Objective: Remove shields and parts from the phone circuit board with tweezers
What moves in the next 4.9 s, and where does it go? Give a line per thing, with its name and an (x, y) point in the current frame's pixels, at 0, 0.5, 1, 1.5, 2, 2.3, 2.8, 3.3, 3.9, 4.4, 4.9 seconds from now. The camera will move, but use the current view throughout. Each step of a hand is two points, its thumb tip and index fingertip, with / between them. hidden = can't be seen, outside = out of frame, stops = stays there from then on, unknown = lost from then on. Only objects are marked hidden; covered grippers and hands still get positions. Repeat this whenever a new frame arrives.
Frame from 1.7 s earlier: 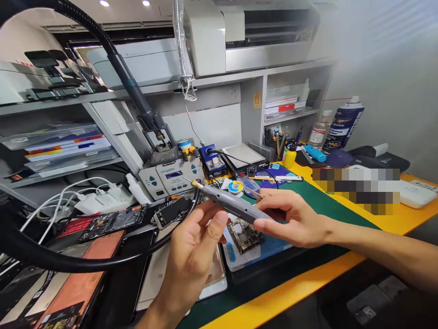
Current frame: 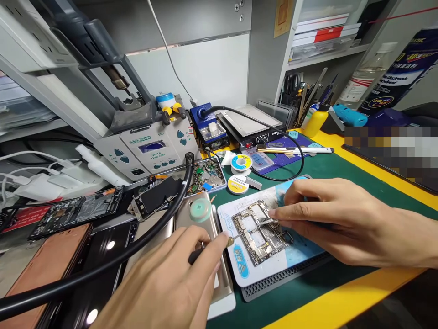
slim metal tweezers: (272, 220) (265, 222) stops
right hand: (288, 220)/(271, 223) (272, 216)/(272, 231) (274, 217)/(266, 225) (275, 217)/(266, 230) (274, 216)/(266, 230) (274, 216)/(268, 232) (275, 218)/(267, 232) (274, 216)/(264, 230) stops

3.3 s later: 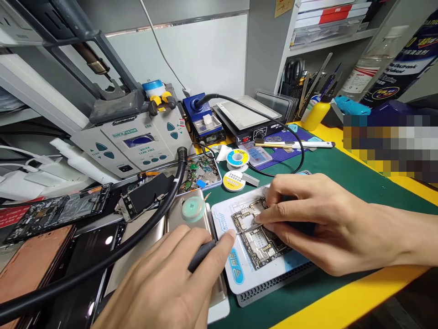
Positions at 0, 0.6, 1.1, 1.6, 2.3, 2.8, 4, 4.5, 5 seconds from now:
left hand: (192, 261)/(231, 240) (230, 257)/(246, 225) (228, 257)/(244, 223) (194, 260)/(232, 239) (194, 257)/(232, 238) (189, 260)/(232, 238) (194, 257)/(233, 236) (192, 257)/(230, 237) (195, 260)/(232, 240)
right hand: (272, 217)/(261, 231) (273, 218)/(261, 230) (272, 217)/(258, 228) (272, 217)/(258, 229) (272, 217)/(259, 229) (271, 218)/(258, 230) (272, 216)/(259, 230) (270, 216)/(258, 229) (262, 221)/(256, 231)

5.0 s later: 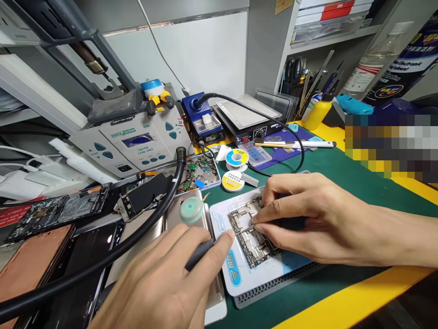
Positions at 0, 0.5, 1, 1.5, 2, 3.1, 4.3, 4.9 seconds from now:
right hand: (260, 222)/(254, 233) (260, 221)/(257, 235) (260, 221)/(256, 235) (261, 219)/(256, 234) (261, 221)/(259, 236) (259, 220)/(259, 236) stops

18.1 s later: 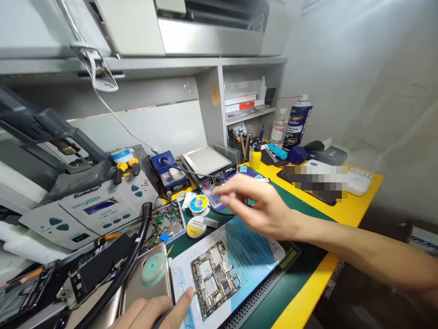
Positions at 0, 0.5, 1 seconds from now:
slim metal tweezers: (220, 194) (230, 184) (230, 185)
right hand: (221, 195)/(215, 193) (225, 182)/(225, 177) (227, 186)/(227, 180)

